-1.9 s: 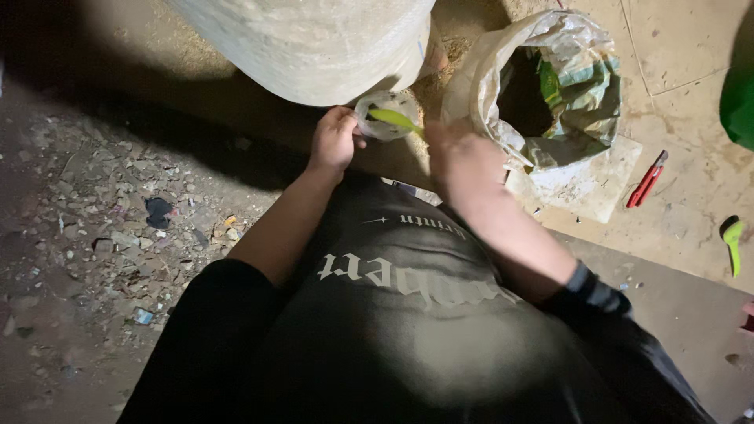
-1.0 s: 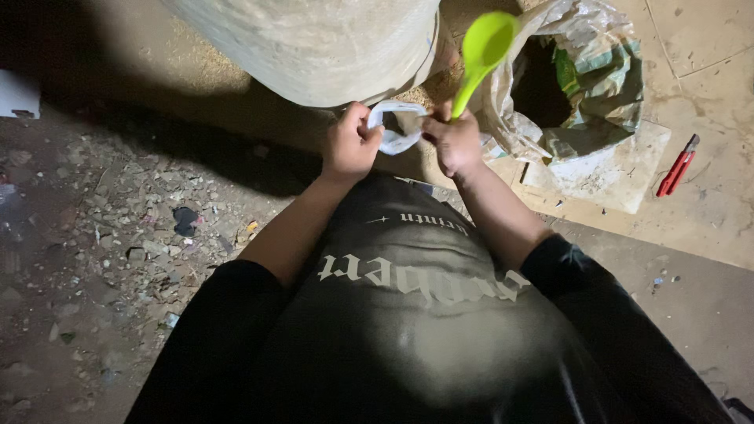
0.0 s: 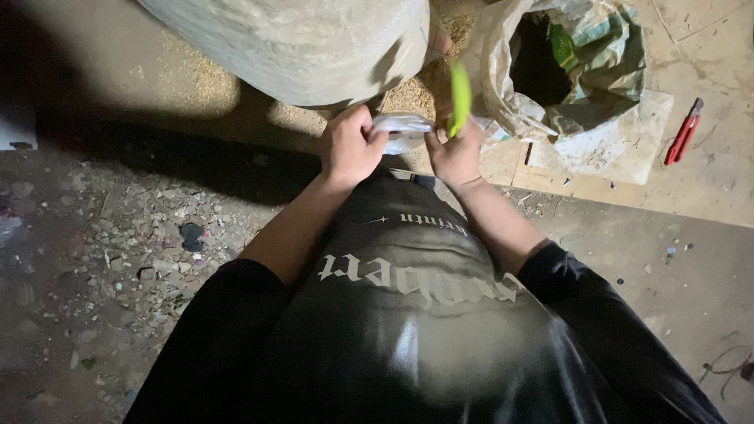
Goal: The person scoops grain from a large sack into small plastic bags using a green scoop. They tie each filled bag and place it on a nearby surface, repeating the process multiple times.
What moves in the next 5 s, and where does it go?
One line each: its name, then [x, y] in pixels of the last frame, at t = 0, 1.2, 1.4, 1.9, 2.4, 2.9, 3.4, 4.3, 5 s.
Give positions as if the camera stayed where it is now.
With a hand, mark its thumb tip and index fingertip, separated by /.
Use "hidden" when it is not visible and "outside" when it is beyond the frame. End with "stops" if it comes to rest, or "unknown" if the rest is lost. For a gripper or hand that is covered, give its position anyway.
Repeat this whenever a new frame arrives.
green plastic scoop: [459, 99] [480, 61] [511, 67] [496, 73] [497, 53] [496, 61] [474, 48] [435, 33] [609, 18]
small clear plastic bag: [402, 131] [396, 130] [400, 131] [404, 125] [406, 126] [400, 124] [391, 127] [386, 115] [385, 112]
left hand: [384, 128]/[371, 132] [383, 135]/[370, 124] [374, 131]/[366, 123] [384, 120]/[370, 127] [387, 126]/[369, 119] [358, 110]/[367, 108] [371, 117]/[366, 101] [363, 106]/[354, 104] [379, 139]/[357, 127]
right hand: [430, 130]/[439, 124] [423, 130]/[449, 127] [439, 122]/[461, 126] [436, 115]/[460, 126] [433, 122]/[459, 117] [439, 114]/[457, 118] [425, 114]/[441, 105] [400, 88]/[423, 79] [573, 73]/[559, 94]

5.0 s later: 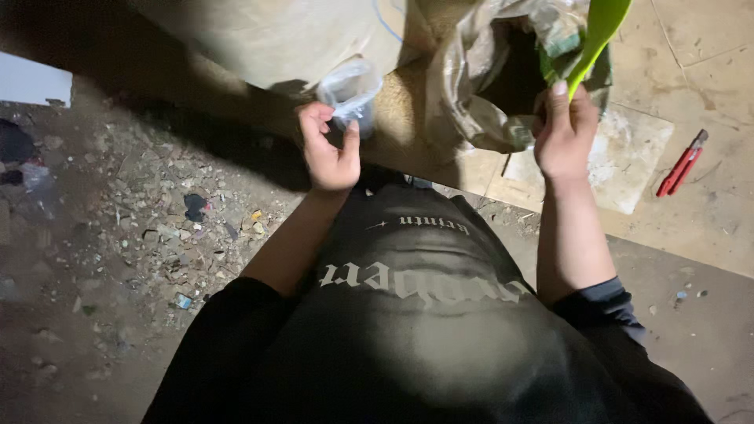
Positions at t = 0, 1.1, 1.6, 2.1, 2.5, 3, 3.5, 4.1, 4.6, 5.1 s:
green plastic scoop: [598, 33] hidden hidden [489, 126] [484, 145] [490, 142] [487, 126] [520, 134] [509, 130] [513, 117]
small clear plastic bag: [351, 97] [341, 163] stops
open green and white sack: [512, 77] [535, 146] [568, 144] [541, 131] [605, 137] [596, 134] [584, 133] [542, 114] [515, 122] [536, 95]
left hand: [353, 126]/[331, 110] [487, 128]/[502, 103] [479, 206]/[522, 119] [437, 155]/[433, 117] [491, 133]/[524, 107] [493, 120]/[515, 95] [486, 73]/[505, 44] [431, 95]/[437, 77] [421, 131]/[405, 115] [415, 136]/[411, 147]
right hand: [557, 85]/[541, 107] [491, 161]/[499, 149] [488, 151]/[490, 120] [486, 160]/[490, 152] [477, 150]/[484, 135] [484, 151]/[493, 133] [501, 146]/[504, 138] [539, 159]/[536, 148] [539, 154]/[536, 141] [547, 145]/[538, 128]

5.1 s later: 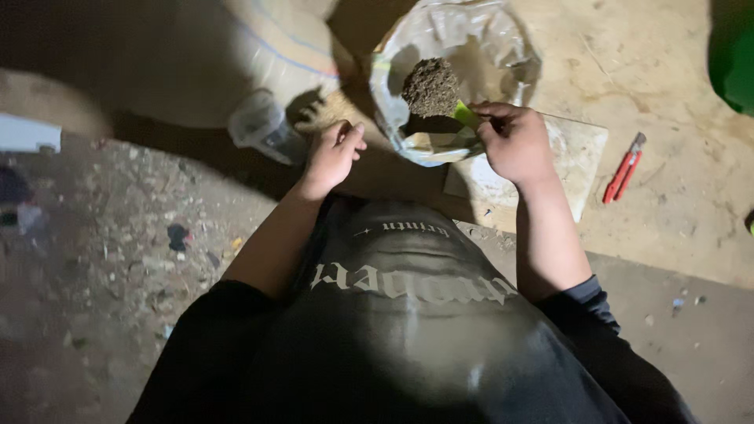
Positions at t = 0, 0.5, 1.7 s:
green plastic scoop: [448, 100] [374, 103] [330, 128]
left hand: [361, 126]/[360, 138] [264, 153]/[267, 156] [287, 132]/[285, 132]
right hand: [482, 126]/[474, 110] [416, 122]/[407, 104] [357, 131]/[361, 123]

